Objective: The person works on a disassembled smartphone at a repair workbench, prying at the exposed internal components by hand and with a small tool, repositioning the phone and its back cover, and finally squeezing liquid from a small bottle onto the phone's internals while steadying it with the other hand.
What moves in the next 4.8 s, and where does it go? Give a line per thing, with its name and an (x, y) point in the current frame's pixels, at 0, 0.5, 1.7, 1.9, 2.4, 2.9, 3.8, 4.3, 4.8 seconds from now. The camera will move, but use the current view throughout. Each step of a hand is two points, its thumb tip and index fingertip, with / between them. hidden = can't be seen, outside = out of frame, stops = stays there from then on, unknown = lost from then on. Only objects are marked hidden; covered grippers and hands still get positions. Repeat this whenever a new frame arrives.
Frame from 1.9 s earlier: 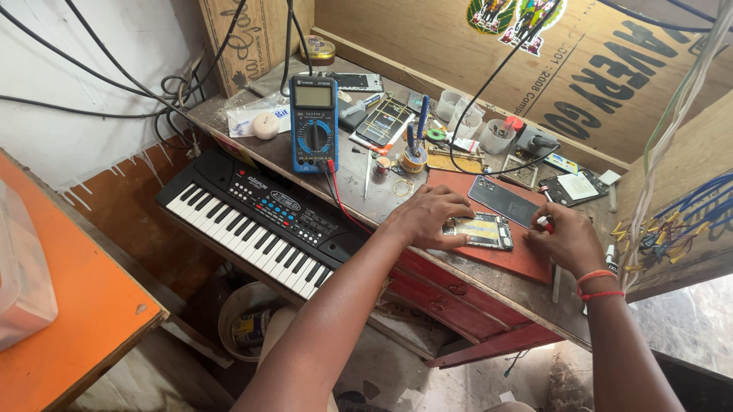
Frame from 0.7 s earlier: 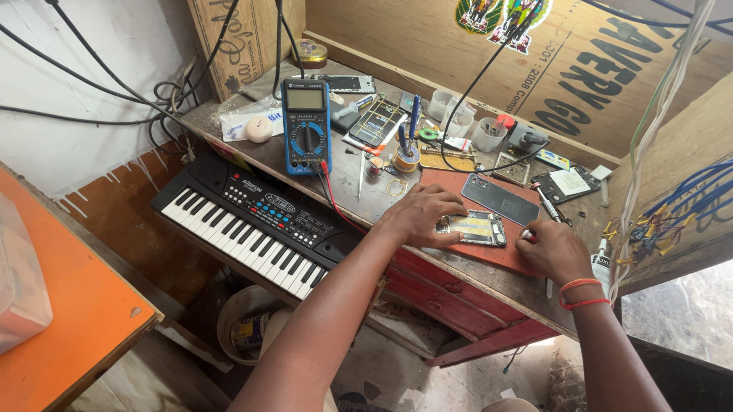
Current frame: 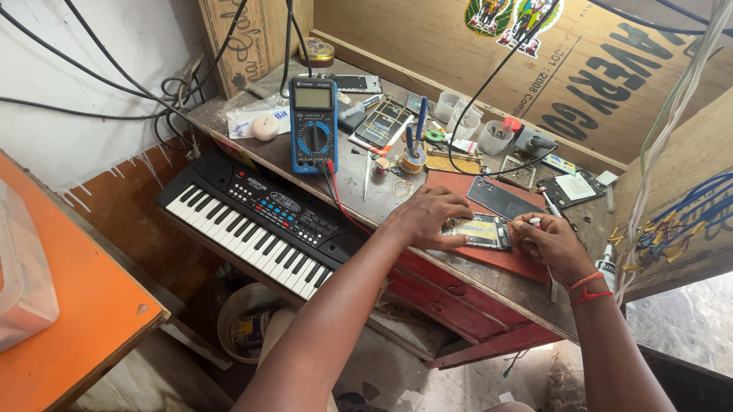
small red screwdriver with white cap: (534, 224) (522, 230) (516, 221) (518, 221) (518, 224) (533, 213) (537, 196) stops
right hand: (518, 222)/(513, 227) (505, 236)/(506, 230) (505, 223)/(508, 218) (505, 223)/(506, 219) (508, 226)/(503, 220) (530, 219)/(519, 206) (523, 200)/(554, 184) stops

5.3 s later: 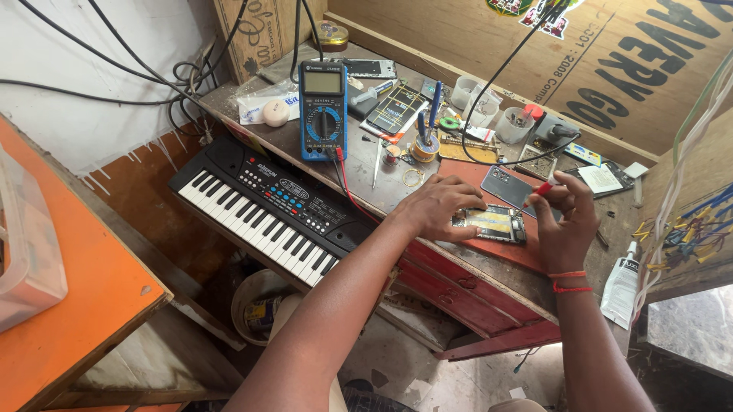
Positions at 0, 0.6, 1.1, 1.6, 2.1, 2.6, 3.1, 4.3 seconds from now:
small red screwdriver with white cap: (538, 192) (539, 186) (536, 190) (537, 189) (544, 192) (542, 186) (543, 186) (569, 199)
left hand: (478, 234)/(482, 207) (477, 233)/(481, 207) (477, 233)/(482, 208) (478, 234)/(483, 208) (480, 234)/(483, 209) (479, 234)/(483, 208) (478, 233)/(483, 207) (451, 181)/(454, 177)
right hand: (533, 195)/(557, 176) (538, 186)/(551, 175) (537, 180)/(549, 177) (537, 181)/(553, 177) (548, 182)/(565, 178) (540, 186)/(556, 181) (537, 182)/(557, 181) (572, 195)/(580, 188)

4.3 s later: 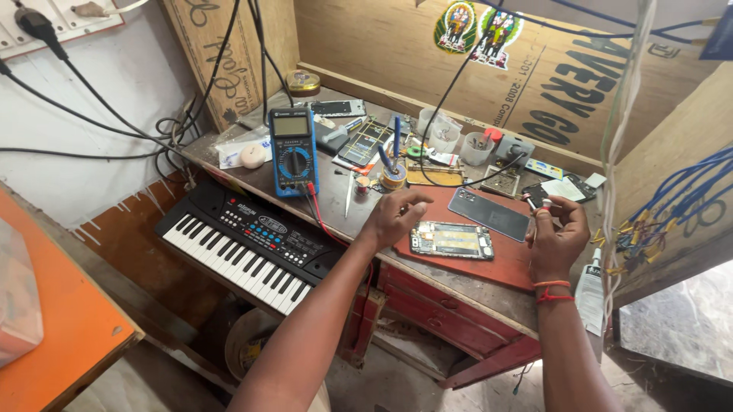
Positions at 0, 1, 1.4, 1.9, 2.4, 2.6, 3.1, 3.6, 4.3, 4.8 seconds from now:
small red screwdriver with white cap: (539, 213) (549, 205) (551, 192) (556, 196) (555, 196) (556, 194) (548, 191) (477, 226) (465, 234) (467, 244)
left hand: (423, 205)/(428, 201) (434, 222)/(434, 197) (439, 218)/(435, 191) (449, 216)/(440, 187) (451, 217)/(441, 190) (451, 218)/(441, 192) (452, 216)/(441, 189) (436, 200)/(434, 179) stops
right hand: (542, 209)/(548, 202) (543, 205)/(552, 192) (553, 192)/(554, 188) (560, 196)/(556, 195) (558, 199)/(555, 197) (560, 198)/(556, 199) (546, 191)/(543, 191) (470, 232)/(468, 229) (461, 240)/(460, 236) (464, 251)/(464, 248)

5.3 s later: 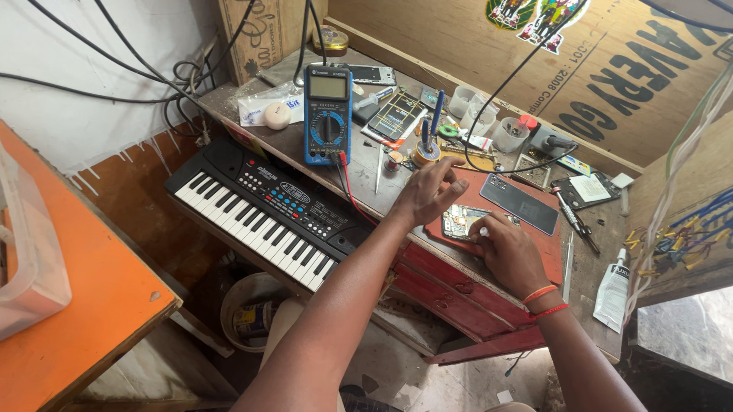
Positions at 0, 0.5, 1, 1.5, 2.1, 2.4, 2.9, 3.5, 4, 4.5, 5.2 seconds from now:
small red screwdriver with white cap: (483, 232) (483, 232) (497, 232) (484, 232) (486, 235) (488, 236) (489, 240) stops

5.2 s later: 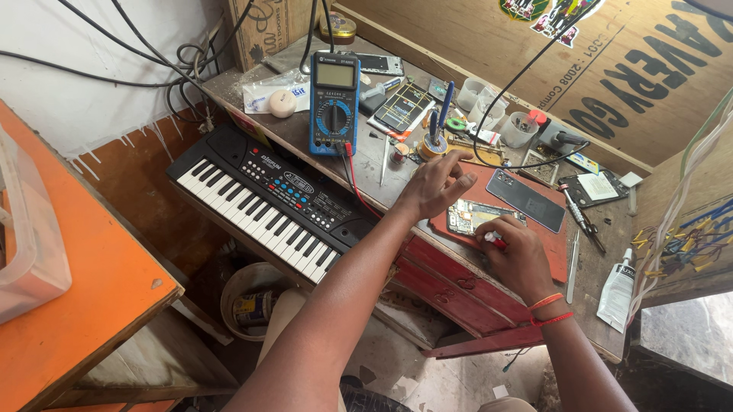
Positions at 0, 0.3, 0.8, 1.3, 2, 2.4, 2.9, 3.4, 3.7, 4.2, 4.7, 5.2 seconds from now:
small red screwdriver with white cap: (496, 240) (498, 241) (518, 223) (520, 215) (513, 212) (514, 211) (512, 210) (499, 210) (500, 209) (495, 211) stops
right hand: (482, 242)/(480, 234) (483, 239)/(483, 229) (514, 225)/(531, 204) (516, 216)/(545, 204) (507, 212)/(534, 201) (508, 212)/(535, 201) (504, 211)/(531, 199) (501, 211)/(517, 195) (501, 205)/(518, 199) (494, 207)/(507, 203) stops

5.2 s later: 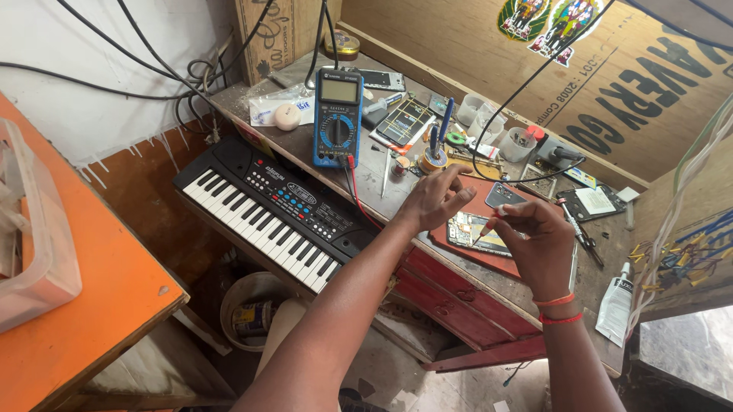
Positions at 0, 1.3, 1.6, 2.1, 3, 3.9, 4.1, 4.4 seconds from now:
small red screwdriver with white cap: (493, 222) (490, 223) (486, 220) (503, 217) (614, 207) hidden hidden hidden
right hand: (496, 219)/(506, 214) (491, 220)/(505, 215) (488, 216)/(502, 214) (501, 219)/(518, 213) (605, 194)/(602, 193) (573, 207)/(589, 199) (576, 207)/(589, 200) (579, 207)/(593, 202)

